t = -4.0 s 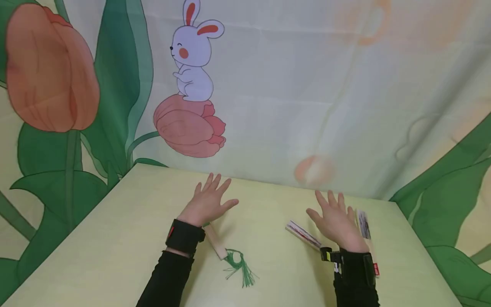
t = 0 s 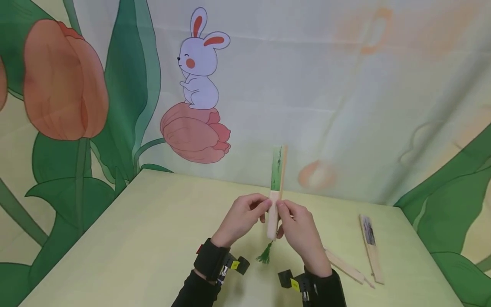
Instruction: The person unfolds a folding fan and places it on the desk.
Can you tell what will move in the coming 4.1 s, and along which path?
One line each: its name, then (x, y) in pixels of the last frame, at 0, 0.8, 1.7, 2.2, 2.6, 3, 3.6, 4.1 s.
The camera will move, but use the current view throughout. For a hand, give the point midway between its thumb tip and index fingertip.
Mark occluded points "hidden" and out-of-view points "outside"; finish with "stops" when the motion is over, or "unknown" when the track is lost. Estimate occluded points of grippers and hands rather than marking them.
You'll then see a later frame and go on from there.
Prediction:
green folding fan with tassel: (275, 189) (277, 189) (277, 182) (277, 178) (279, 175) (280, 169) (281, 164) (281, 159)
left hand: (272, 202) (274, 201) (271, 199) (269, 202) (266, 200) (262, 195) (260, 191) (258, 188)
right hand: (273, 203) (275, 203) (278, 204) (286, 202) (292, 193) (300, 190) (305, 190) (307, 190)

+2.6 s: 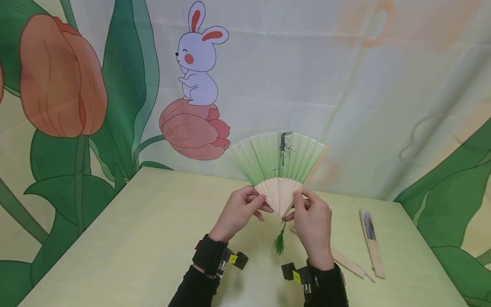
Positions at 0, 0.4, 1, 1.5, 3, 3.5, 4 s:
green folding fan with tassel: (279, 171) (280, 165) (281, 160) (281, 155) (282, 153) (281, 151) (278, 149)
left hand: (266, 196) (263, 191) (261, 188) (259, 185) (261, 183) (259, 182) (256, 180)
right hand: (292, 189) (300, 186) (305, 186) (307, 186) (310, 186) (308, 185) (305, 185)

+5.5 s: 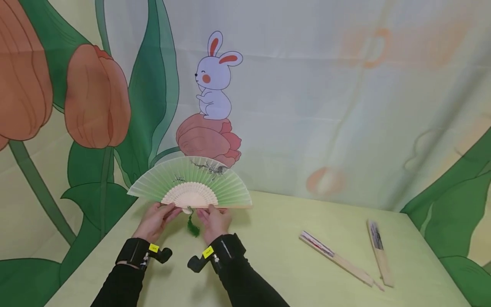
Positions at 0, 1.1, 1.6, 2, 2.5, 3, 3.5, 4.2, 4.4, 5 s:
green folding fan with tassel: (190, 182) (191, 202) (200, 206) stops
white folding fan with red blossoms: (335, 258) (335, 258) (335, 258) (335, 258) (335, 258) (351, 255) (350, 255) (345, 247) (334, 241) (305, 207)
left hand: (178, 200) (172, 216) (193, 201) (247, 204) (308, 230) (328, 248) (328, 248) (320, 242) (309, 235) (285, 190)
right hand: (213, 200) (207, 213) (237, 218) (292, 220) (336, 247) (347, 262) (347, 263) (340, 260) (325, 251) (290, 216)

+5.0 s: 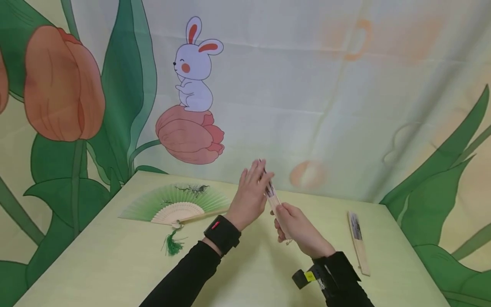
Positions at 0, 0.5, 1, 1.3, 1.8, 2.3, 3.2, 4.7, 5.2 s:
white folding fan with red blossoms: (273, 200) (261, 178) (261, 182) (260, 179) (259, 178) (261, 178) (264, 171) (268, 161) (268, 156)
left hand: (267, 183) (257, 179) (260, 185) (258, 184) (256, 183) (257, 185) (251, 187) (247, 178) (246, 175)
right hand: (272, 210) (257, 185) (258, 187) (256, 188) (258, 191) (262, 188) (277, 187) (294, 184) (296, 186)

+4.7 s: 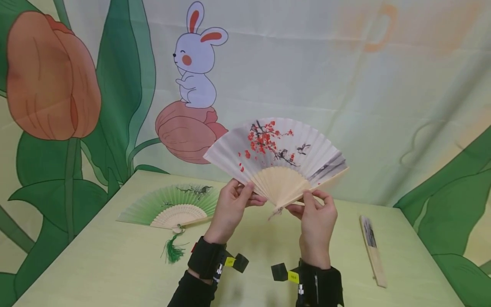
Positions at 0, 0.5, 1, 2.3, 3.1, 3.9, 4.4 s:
white folding fan with red blossoms: (277, 162) (277, 156) (277, 154) (278, 164) (286, 189) (293, 219) (291, 223)
left hand: (254, 180) (252, 178) (251, 178) (255, 180) (224, 208) (241, 259) (243, 264)
right hand: (305, 188) (307, 190) (307, 188) (310, 198) (312, 212) (318, 224) (316, 226)

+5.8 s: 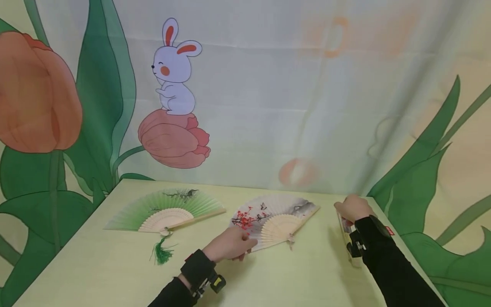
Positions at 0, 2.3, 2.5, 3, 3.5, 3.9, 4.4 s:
gray-purple patterned folding fan: (348, 233) (348, 234) (343, 227) (301, 204) (264, 186) (251, 184) (254, 182)
left hand: (252, 246) (339, 236) (335, 233) (298, 212) (263, 195) (250, 193) (251, 192)
right hand: (336, 209) (345, 246) (339, 240) (295, 218) (261, 199) (249, 196) (252, 195)

